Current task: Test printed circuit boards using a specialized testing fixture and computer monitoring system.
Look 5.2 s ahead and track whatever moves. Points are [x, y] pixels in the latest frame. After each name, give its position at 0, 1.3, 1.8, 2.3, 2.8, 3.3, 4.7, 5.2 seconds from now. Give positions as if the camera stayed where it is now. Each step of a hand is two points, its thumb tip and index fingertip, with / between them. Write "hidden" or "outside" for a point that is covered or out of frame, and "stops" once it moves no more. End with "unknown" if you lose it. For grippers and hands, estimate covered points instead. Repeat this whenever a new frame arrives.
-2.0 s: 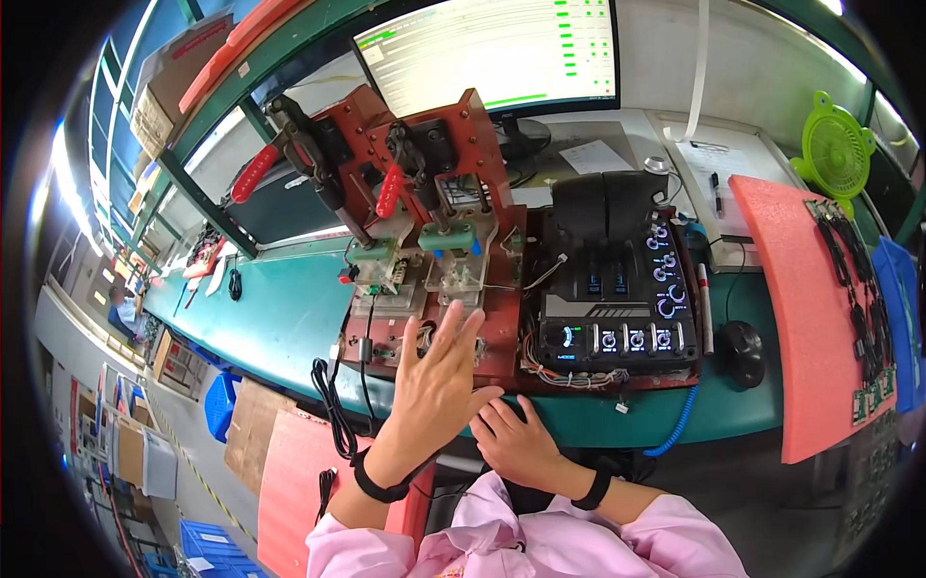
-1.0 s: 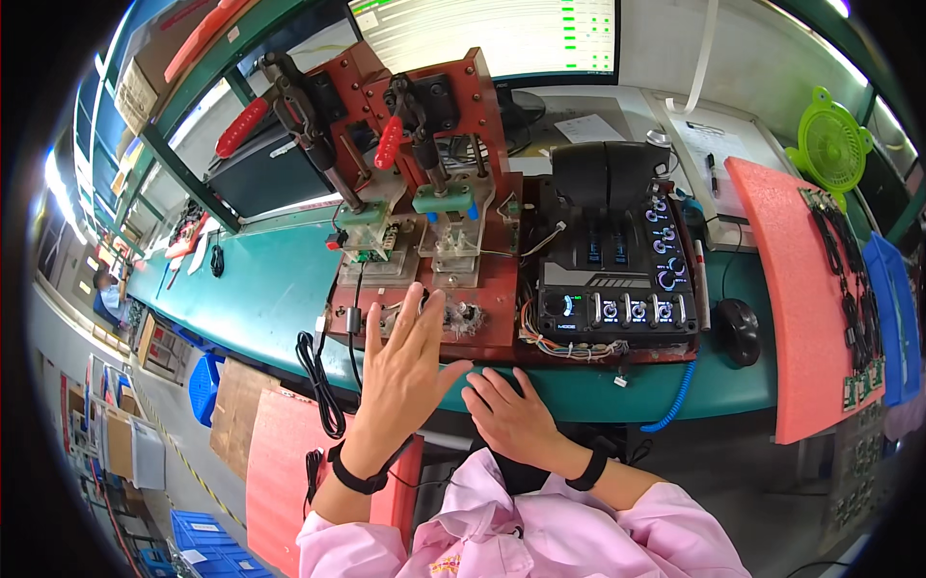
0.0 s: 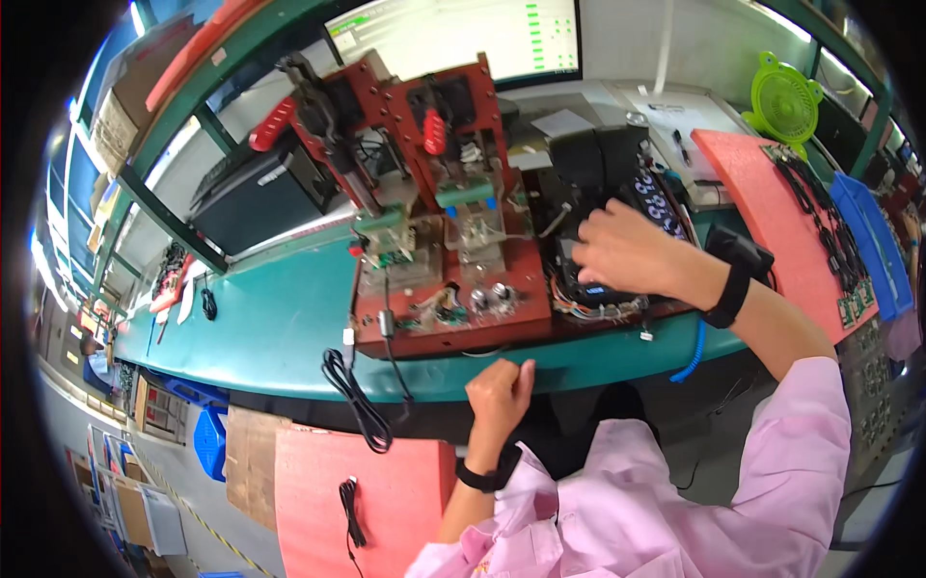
right hand: [589, 264]/[600, 252] [632, 290]/[637, 271] [653, 277]/[661, 267] [673, 235]/[680, 223] [656, 234]/[673, 234] [656, 228]/[654, 222] [661, 218]/[656, 211] [655, 202]/[652, 197]

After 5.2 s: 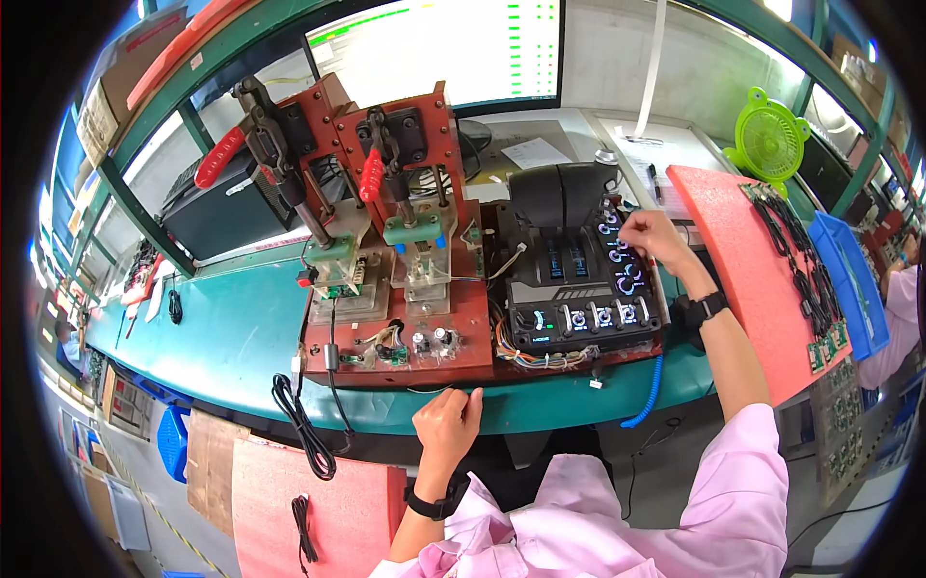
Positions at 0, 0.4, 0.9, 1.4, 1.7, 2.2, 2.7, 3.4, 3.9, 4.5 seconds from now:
right hand: [620, 242]/[618, 236] [612, 221]/[610, 214] [621, 201]/[627, 210] [624, 262]/[628, 257] [595, 216]/[605, 206] [489, 161]/[516, 163] [483, 181]/[516, 165] [545, 174]/[532, 149] unknown

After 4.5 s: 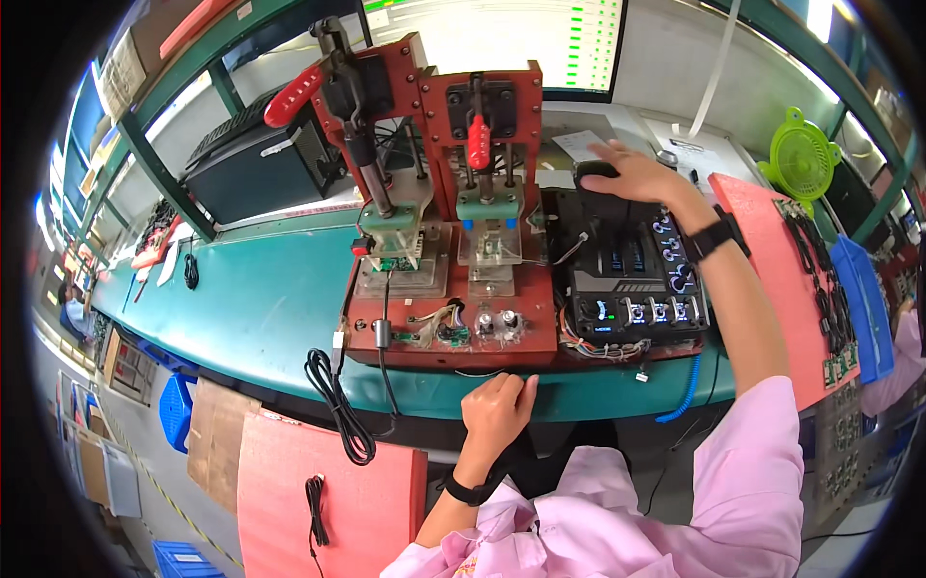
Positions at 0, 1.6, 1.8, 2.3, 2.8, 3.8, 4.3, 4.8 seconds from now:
left hand: [535, 378]/[516, 397] [525, 379]/[505, 401] [523, 378]/[505, 400] [521, 373]/[503, 395] [517, 375]/[497, 397] [525, 380]/[507, 400] stops
right hand: [584, 183]/[595, 147] [548, 153]/[564, 157] [548, 156]/[564, 158] [570, 140]/[580, 147] [735, 332]/[757, 309] [726, 327]/[732, 308] stops

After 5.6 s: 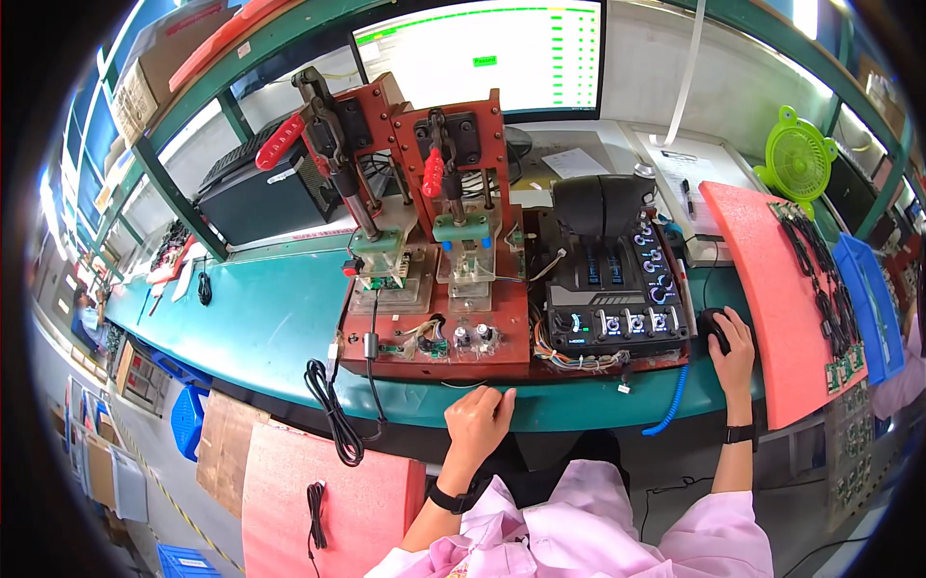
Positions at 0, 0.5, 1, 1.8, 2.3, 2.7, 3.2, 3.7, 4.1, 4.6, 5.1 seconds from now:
red-handled toggle clamp lever: [279, 143] [279, 143] [279, 143] [279, 143] [279, 143] [279, 143] [279, 143] [279, 143] [279, 143] [283, 45] [254, 109]

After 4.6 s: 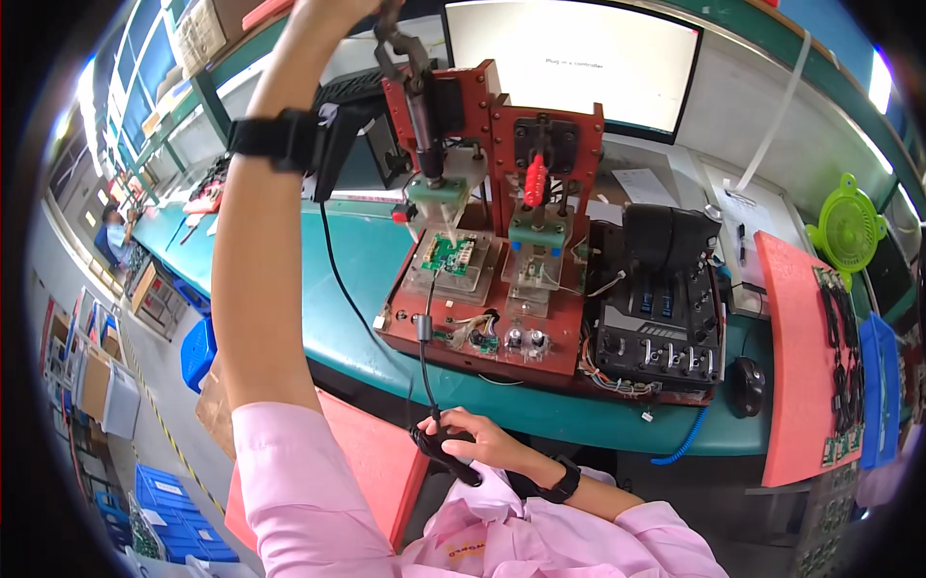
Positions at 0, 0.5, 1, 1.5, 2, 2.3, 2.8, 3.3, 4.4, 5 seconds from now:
green circuit board with black cable: [450, 256] [444, 262] [449, 254] [436, 260] [429, 262] [427, 267] [352, 279] [263, 570] outside hidden
red-handled toggle clamp lever: [382, 4] [354, 67] [366, 30] hidden hidden hidden hidden hidden hidden [391, 23]
left hand: outside [291, 60]/[291, 44] outside [406, 267]/[412, 234] [437, 259]/[445, 248] [442, 256]/[447, 242] [389, 271]/[387, 255] [283, 574]/outside [334, 552]/[318, 549] [592, 429]/[580, 433]
right hand: [444, 448]/[428, 427] [444, 463]/[421, 426] [446, 466]/[421, 427] [465, 419]/[428, 375] [441, 437]/[419, 405] [448, 433]/[426, 401] [448, 461]/[424, 423] [395, 471]/[382, 465] [414, 473]/[407, 465] [831, 429]/[834, 428]

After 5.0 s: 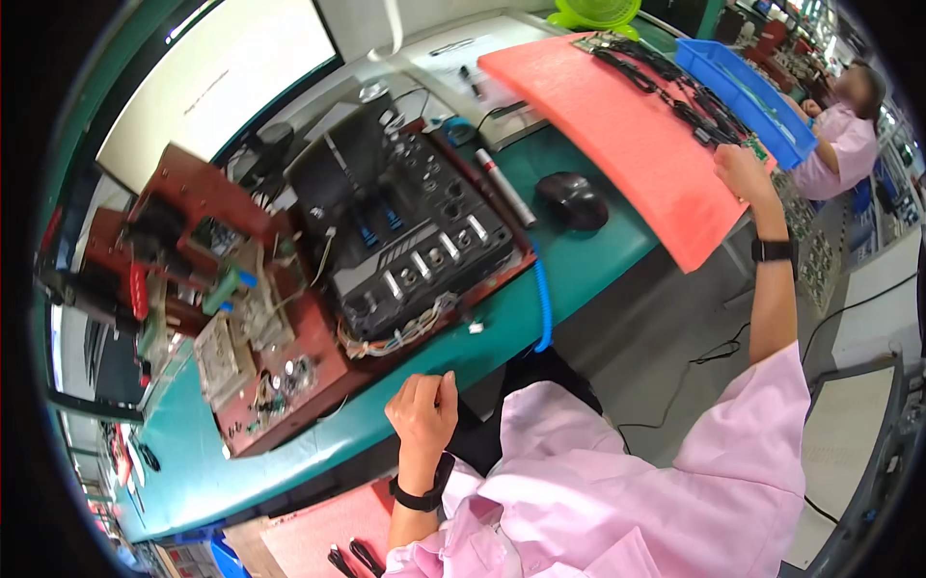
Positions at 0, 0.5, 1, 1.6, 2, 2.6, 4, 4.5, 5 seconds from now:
green circuit board with black cable: hidden [746, 160] hidden [362, 522] [310, 491] [198, 403] [218, 354] stops
left hand: [447, 378]/[438, 392] [443, 371]/[438, 387] [442, 377]/[433, 385] [317, 535]/[290, 495] [339, 546]/[271, 495] [216, 430]/[184, 390] unknown
right hand: [719, 163]/[721, 160] [674, 123]/[680, 131] [830, 164]/[822, 127] [455, 563]/[419, 563] [413, 536]/[389, 527] [353, 521]/[317, 503] [349, 472]/[340, 474] [345, 479]/[343, 482] [320, 489]/[334, 502]

